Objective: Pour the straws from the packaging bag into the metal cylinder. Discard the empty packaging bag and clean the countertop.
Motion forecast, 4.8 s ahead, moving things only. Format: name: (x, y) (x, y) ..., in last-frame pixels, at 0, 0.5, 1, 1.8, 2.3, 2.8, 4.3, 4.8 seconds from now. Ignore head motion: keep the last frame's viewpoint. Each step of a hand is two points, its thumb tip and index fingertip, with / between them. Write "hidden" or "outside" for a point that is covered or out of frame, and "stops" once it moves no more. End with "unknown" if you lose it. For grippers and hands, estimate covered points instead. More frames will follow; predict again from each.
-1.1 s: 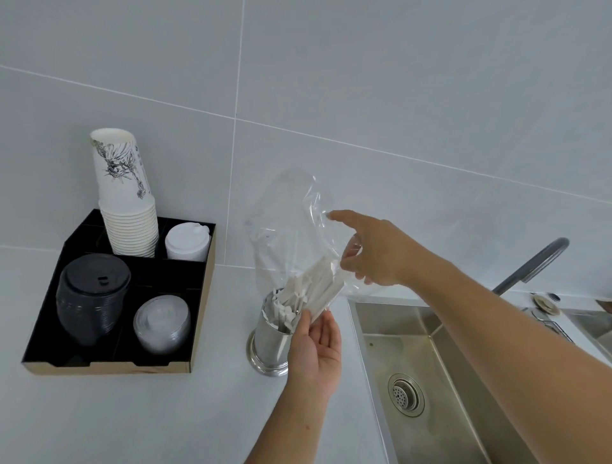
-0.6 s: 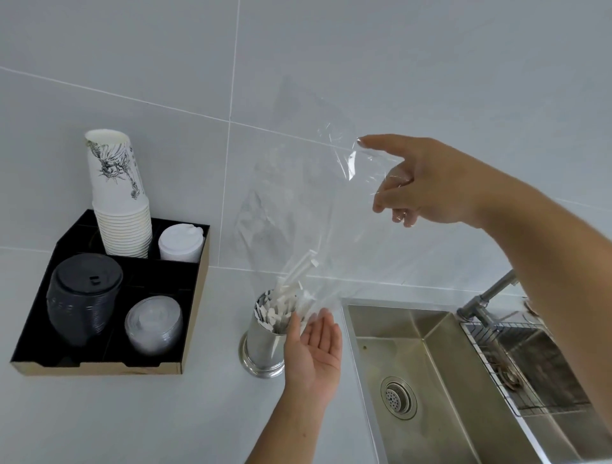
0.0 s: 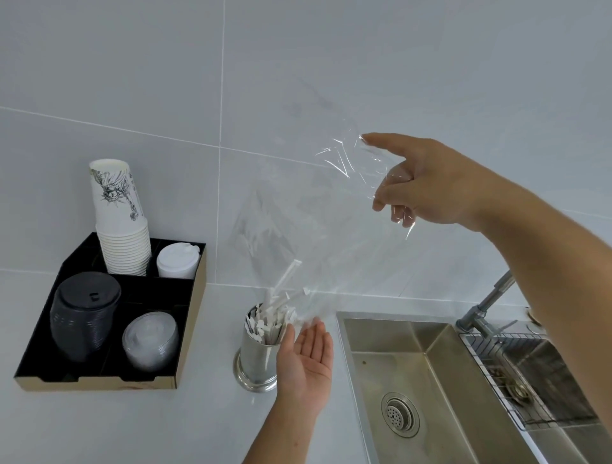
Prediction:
clear plastic packaging bag: (316, 206) (356, 204) (424, 203) (478, 226) (458, 258) (356, 252) outside outside
left hand: (295, 322)/(315, 321) (314, 325)/(327, 322) (345, 325)/(353, 321) (359, 305)/(364, 303) (306, 273)/(312, 278) (191, 278)/(199, 275) outside outside
right hand: (385, 196)/(358, 139) (425, 195)/(403, 130) (510, 182)/(498, 132) outside/(610, 182) (594, 221)/(586, 228) (484, 206)/(475, 214) (167, 440)/(151, 458) outside

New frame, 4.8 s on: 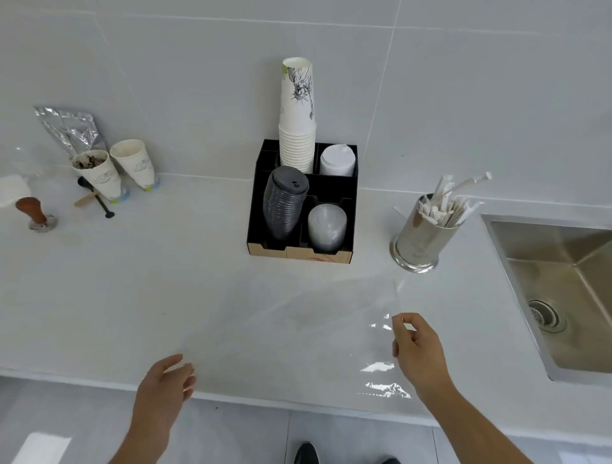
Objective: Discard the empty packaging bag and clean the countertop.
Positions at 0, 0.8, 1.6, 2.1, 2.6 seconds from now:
left hand: (189, 369)/(186, 360) (338, 329)/(346, 311) (342, 330)/(345, 304) (342, 324)/(342, 299) (340, 323)/(341, 298)
right hand: (395, 319)/(391, 326) (389, 371)/(392, 347) (390, 402)/(389, 393) (396, 402)/(393, 390) (398, 402)/(394, 395)

